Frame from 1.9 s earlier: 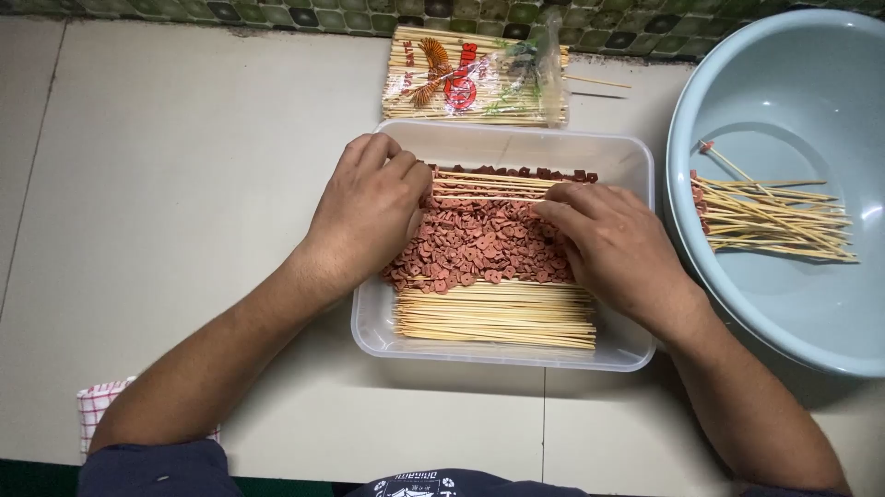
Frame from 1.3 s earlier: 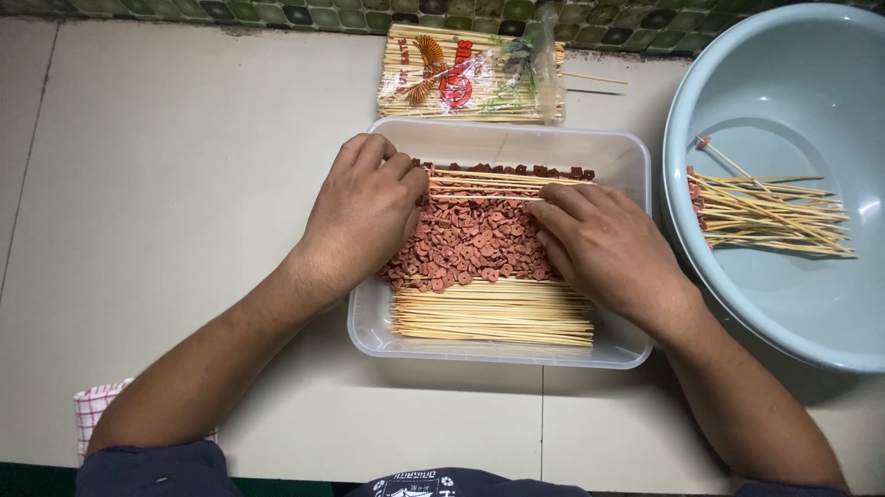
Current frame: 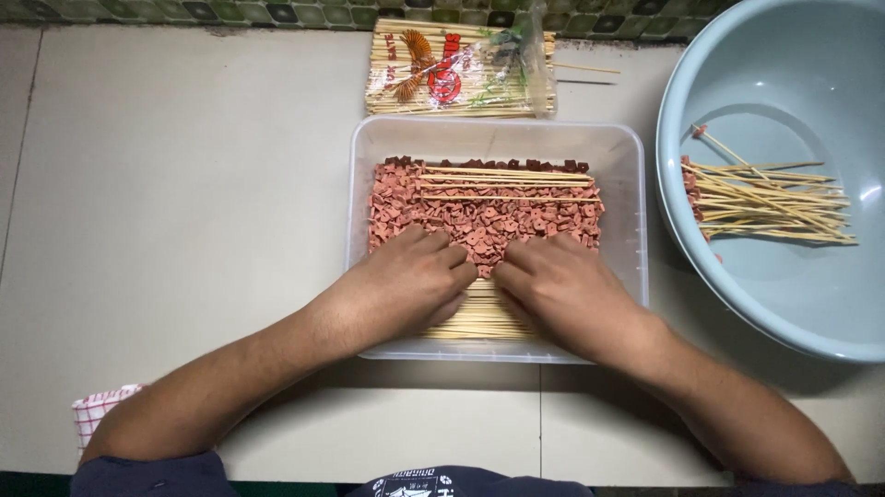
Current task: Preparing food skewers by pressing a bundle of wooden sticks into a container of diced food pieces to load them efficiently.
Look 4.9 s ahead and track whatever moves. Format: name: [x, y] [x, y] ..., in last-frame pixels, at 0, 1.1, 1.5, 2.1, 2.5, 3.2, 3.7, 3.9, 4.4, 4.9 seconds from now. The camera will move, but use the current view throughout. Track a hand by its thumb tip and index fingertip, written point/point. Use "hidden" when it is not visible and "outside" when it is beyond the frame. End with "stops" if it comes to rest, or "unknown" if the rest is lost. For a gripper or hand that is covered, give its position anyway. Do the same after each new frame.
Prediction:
wooden skewer: hidden hidden hidden [511, 244] [516, 235] [609, 253] stops
left hand: [455, 295]/[455, 277] [449, 303]/[447, 284] [451, 300]/[452, 281] [462, 236]/[457, 227] [449, 224]/[444, 225] [465, 252]/[467, 238] [454, 277]/[450, 247] [444, 268]/[448, 248] [466, 246]/[470, 236] [474, 250]/[490, 236]
right hand: [512, 291]/[509, 284] [510, 302]/[508, 291] [513, 300]/[509, 293] [550, 247]/[545, 243] [567, 238]/[568, 236] [536, 258]/[530, 246] [536, 255]/[532, 245] [532, 257]/[533, 246] [543, 249]/[538, 241] [545, 249]/[539, 238]

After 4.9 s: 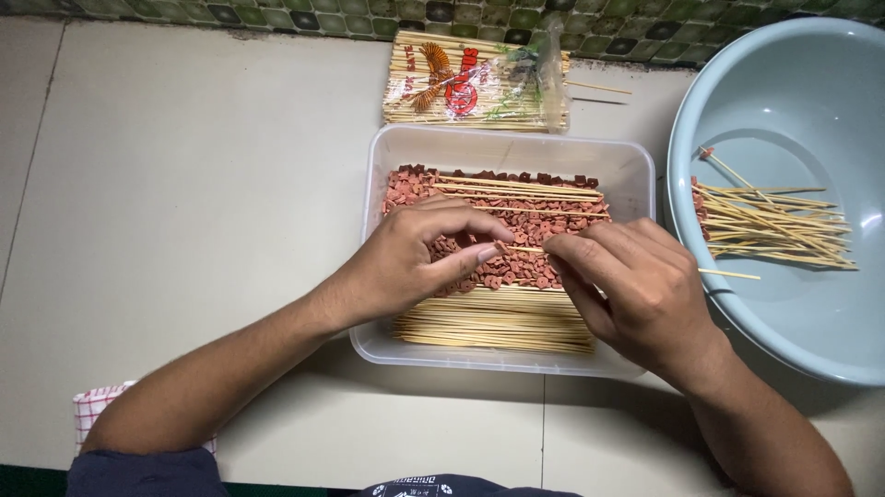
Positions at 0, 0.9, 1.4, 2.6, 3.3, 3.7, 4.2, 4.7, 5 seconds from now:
wooden skewer: [626, 262] [623, 266] [620, 270] [536, 223] [516, 205] [515, 205] [514, 202] [518, 208] [518, 208]
small pink food piece: [501, 247] [499, 254] [502, 261] [448, 209] [429, 201] [429, 200] [427, 198] hidden hidden
left hand: [487, 254]/[504, 240] [491, 267]/[491, 247] [498, 277]/[493, 255] [429, 205]/[429, 204] [420, 192]/[409, 189] [418, 197]/[410, 192] [416, 199]/[411, 193] [432, 204]/[433, 179] [479, 270]/[491, 246]
right hand: [558, 255]/[553, 244] [548, 260]/[542, 249] [541, 266]/[536, 255] [587, 236]/[576, 233] [551, 246]/[539, 211] [549, 248]/[534, 211] [545, 247]/[533, 206] [544, 256]/[526, 218] [548, 270]/[536, 254]

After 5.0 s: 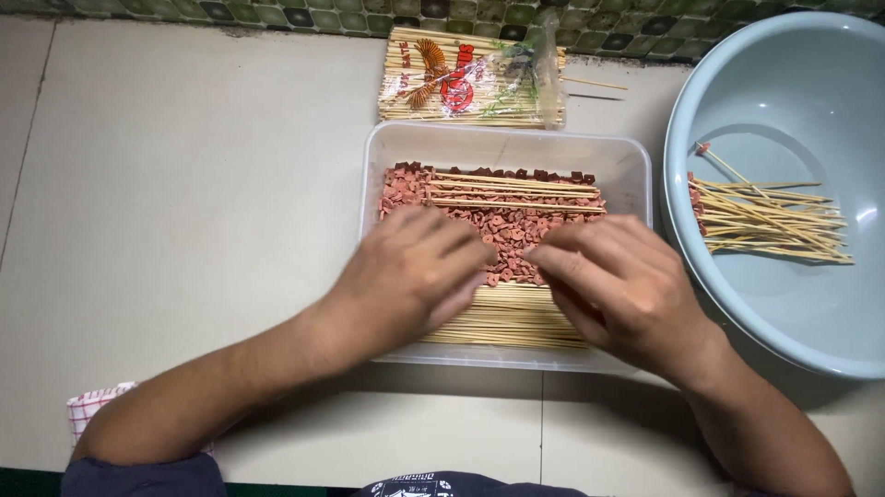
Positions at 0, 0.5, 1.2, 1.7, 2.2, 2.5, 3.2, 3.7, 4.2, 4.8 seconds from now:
wooden skewer: hidden hidden hidden hidden hidden hidden [584, 264] [588, 283] [613, 282] [610, 282]
left hand: [476, 267]/[487, 243] [471, 297]/[468, 280] [461, 307]/[463, 283] [456, 308]/[464, 286] [457, 308]/[461, 288] [457, 300]/[457, 283] [456, 248]/[449, 236] [467, 256]/[464, 244] [455, 292]/[456, 258] [457, 287]/[457, 266]
right hand: [545, 266]/[533, 250] [514, 294]/[515, 291] [517, 310]/[515, 296] [518, 306]/[518, 295] [525, 302]/[522, 297] [531, 297]/[524, 292] [557, 255]/[563, 257] [538, 275]/[530, 260] [551, 273]/[547, 265] [552, 274]/[547, 267]

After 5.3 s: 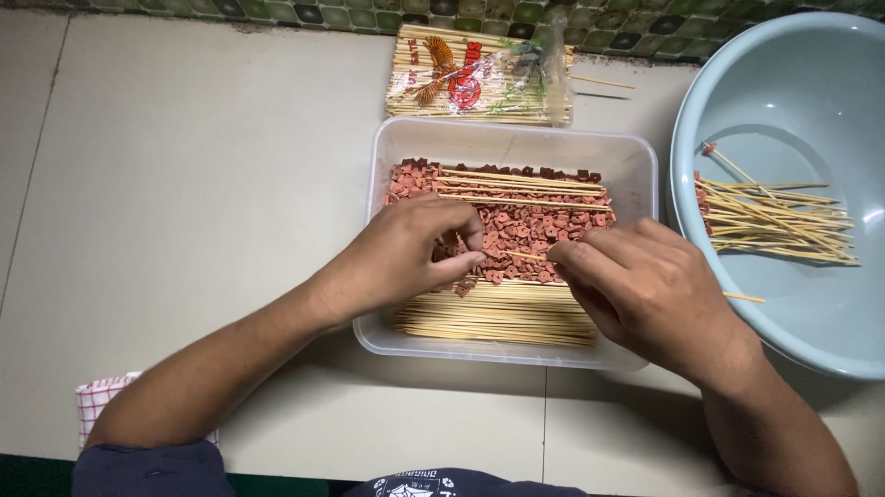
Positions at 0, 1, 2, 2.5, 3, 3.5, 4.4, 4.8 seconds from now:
wooden skewer: [633, 276] [627, 274] [627, 273] [624, 277] [626, 278] [623, 274] [522, 201] [519, 198]
small pink food piece: [480, 250] [497, 242] [502, 245] [502, 252] [507, 252] [501, 249] [433, 194] [429, 194]
left hand: [471, 259]/[465, 252] [491, 254]/[498, 237] [493, 258]/[503, 234] [492, 261]/[502, 246] [496, 268]/[509, 236] [482, 246]/[485, 242] [424, 184]/[412, 176] [424, 185]/[411, 179]
right hand: [571, 266]/[560, 253] [569, 256]/[565, 248] [569, 258]/[561, 245] [558, 264]/[550, 251] [561, 262]/[555, 253] [568, 263]/[558, 247] [562, 221]/[556, 197] [554, 228]/[546, 195]

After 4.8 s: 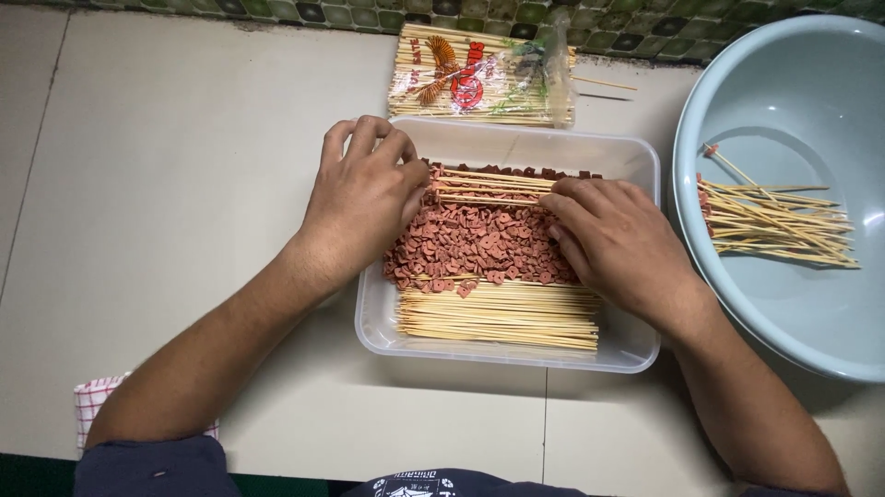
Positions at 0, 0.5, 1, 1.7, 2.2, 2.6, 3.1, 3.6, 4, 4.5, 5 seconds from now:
left hand: [425, 188]/[412, 181] [418, 186]/[412, 185] [421, 188]/[413, 182] [493, 298]/[493, 284] [479, 313]/[478, 293] [480, 312]/[475, 293] [473, 317]/[472, 294] [467, 314]/[467, 293] [463, 311]/[465, 291] [463, 308]/[464, 288] [468, 296]/[466, 279]
right hand: [555, 231]/[547, 198] [553, 233]/[535, 206] [554, 236]/[536, 208] [534, 286]/[520, 269] [519, 307]/[517, 299] [521, 311]/[524, 304] [521, 311]/[525, 303] [523, 312]/[525, 303] [526, 312]/[526, 303] [530, 310]/[529, 302] [548, 297]/[544, 294]

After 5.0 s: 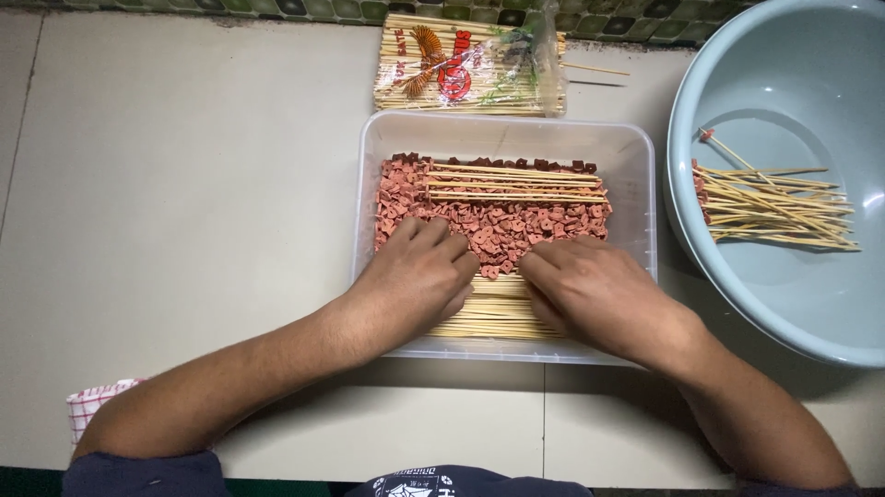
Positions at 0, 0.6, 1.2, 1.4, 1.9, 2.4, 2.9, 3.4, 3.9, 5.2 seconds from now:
wooden skewer: hidden [539, 252] [614, 282] [629, 281] [640, 277] [637, 278] [633, 277] [634, 277] [639, 271] [631, 276]
left hand: [461, 287]/[459, 269] [448, 241]/[438, 228] [481, 260]/[479, 249] [474, 263]/[471, 251] [451, 273]/[467, 260] [453, 269]/[459, 259] [451, 271]/[454, 264] [452, 271]/[464, 259] [488, 262]/[497, 244] [490, 270]/[505, 235]
right hand: [541, 286]/[538, 282] [604, 254]/[601, 248] [542, 277]/[535, 260] [548, 279]/[539, 263] [557, 275]/[549, 262] [556, 273]/[545, 262] [550, 275]/[543, 264] [551, 271]/[545, 262] [569, 263]/[552, 246] [557, 265]/[540, 251]

